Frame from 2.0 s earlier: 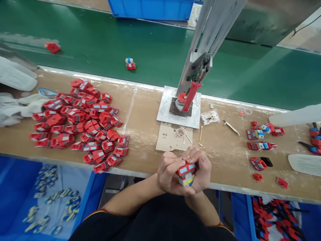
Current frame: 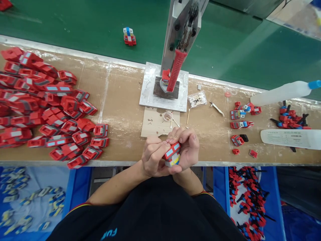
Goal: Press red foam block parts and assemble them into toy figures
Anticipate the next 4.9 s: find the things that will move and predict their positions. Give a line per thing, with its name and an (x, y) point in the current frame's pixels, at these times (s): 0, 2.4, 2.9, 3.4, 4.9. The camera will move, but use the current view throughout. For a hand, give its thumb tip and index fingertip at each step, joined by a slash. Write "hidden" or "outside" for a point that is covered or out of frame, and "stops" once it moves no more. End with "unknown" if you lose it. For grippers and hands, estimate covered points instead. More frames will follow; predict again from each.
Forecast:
red toy torso with grey, yellow and blue waist: (173, 154) (201, 138) (184, 146) (181, 149) (176, 147)
left hand: (180, 172)/(172, 150) (212, 136)/(215, 112) (191, 168)/(187, 137) (184, 169)/(181, 139) (180, 169)/(175, 140)

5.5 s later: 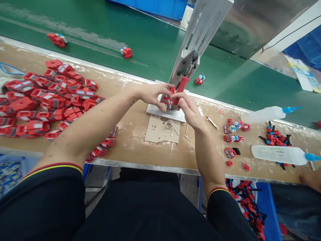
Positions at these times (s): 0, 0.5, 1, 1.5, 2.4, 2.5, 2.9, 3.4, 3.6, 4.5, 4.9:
red toy torso with grey, yellow and blue waist: (166, 101) (169, 98) (165, 104) (168, 91) (173, 93) stops
red toy torso with grey, yellow and blue waist: (172, 92) (172, 92) (173, 101) (205, 106) (229, 78) stops
press lever with red ribbed grip: (182, 87) (222, 8) outside outside outside outside (209, 74) (187, 92) (183, 91) (181, 94) (180, 90)
left hand: (169, 107)/(168, 99) (166, 108)/(172, 97) (155, 109)/(164, 103) (162, 96)/(162, 86) (171, 99)/(173, 89) (171, 98)/(173, 89) (171, 98)/(174, 89) (172, 98)/(175, 89) (172, 98)/(175, 89) (170, 99)/(176, 90) (161, 99)/(166, 84)
right hand: (179, 101)/(168, 100) outside (176, 115)/(182, 105) (205, 107)/(216, 99) outside outside (189, 70)/(188, 67) (187, 96)/(190, 87) (181, 101)/(187, 97) (171, 102)/(179, 105) (180, 106)/(185, 106)

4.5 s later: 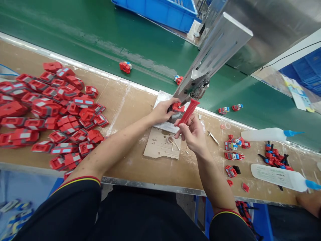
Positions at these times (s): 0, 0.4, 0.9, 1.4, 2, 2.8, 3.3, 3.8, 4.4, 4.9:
red toy chest block with windows: hidden hidden hidden (145, 125) (161, 130) (161, 138) (162, 148) (162, 149) (162, 148) (157, 140)
wooden cotton swab: (176, 144) (176, 144) (176, 144) (171, 137) (178, 140) (189, 143) (173, 147) (169, 146) (174, 148) (173, 140)
left hand: (174, 112)/(180, 103) (165, 112)/(171, 97) (89, 118)/(97, 115) (150, 134)/(148, 114) (167, 137)/(163, 123) (167, 134)/(158, 135) (167, 128)/(168, 146) (168, 129)/(167, 147) (166, 128)/(167, 145) (162, 123)/(161, 139)
right hand: (177, 121)/(184, 123) (185, 125)/(189, 123) (175, 148)/(176, 141) (172, 139)/(169, 141) (176, 139)/(178, 142) (196, 142)/(198, 145) (179, 145)/(184, 148) (173, 145)/(178, 149) (174, 146)/(179, 151) (173, 138)/(175, 143)

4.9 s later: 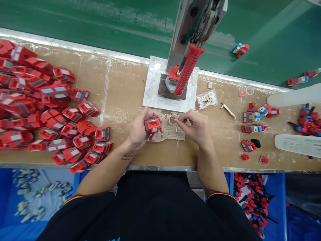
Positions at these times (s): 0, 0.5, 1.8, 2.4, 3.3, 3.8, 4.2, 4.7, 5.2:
red toy chest block with windows: (152, 125) (159, 130) (159, 131) (151, 127) (148, 124) (139, 129) (136, 130) stops
wooden cotton swab: (177, 120) (179, 131) (177, 134) (179, 123) (179, 123) (179, 123) (179, 123) hidden hidden
handful of grey, blue and yellow toy parts: (43, 194) (43, 194) (43, 194) (43, 194) (43, 194) (43, 194) (43, 194) (43, 194) (71, 189)
left hand: (154, 101)/(159, 121) (162, 109)/(165, 126) (164, 110)/(165, 128) (154, 107)/(159, 123) (137, 107)/(154, 120) (132, 116)/(136, 119) (39, 206)/(44, 195) (77, 195)/(67, 186) (88, 202)/(82, 191)
right hand: (175, 119)/(178, 124) (180, 131)/(189, 134) (178, 132)/(189, 136) (265, 117)/(255, 115) (221, 141)/(231, 139) (152, 190)/(147, 205) (117, 225)/(115, 231) (41, 207)/(38, 204) (76, 189)/(74, 183)

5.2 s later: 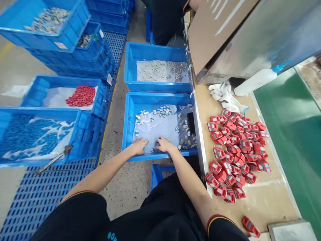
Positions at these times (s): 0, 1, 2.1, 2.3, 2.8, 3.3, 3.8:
handful of grey, blue and yellow toy parts: (153, 137) (150, 145) (149, 142) (153, 144) (155, 142) (154, 142) (152, 141)
left hand: (144, 153)/(148, 143) (149, 119)/(147, 113) (146, 136)/(145, 131) (151, 135)/(151, 128) (147, 143)/(147, 141) (149, 146)/(146, 141) (149, 147)/(146, 143)
right hand: (156, 143)/(158, 139) (162, 134)/(164, 132) (153, 136)/(154, 130) (161, 142)/(161, 136) (163, 142)/(165, 139) (160, 143)/(164, 142) (155, 142)/(160, 136)

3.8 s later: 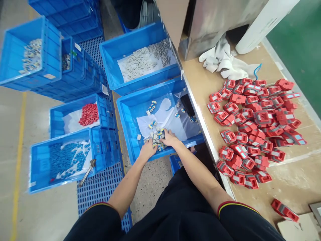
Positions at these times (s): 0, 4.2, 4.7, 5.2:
handful of grey, blue and yellow toy parts: (157, 139) outside outside outside
right hand: (160, 140)/(163, 131) outside outside outside

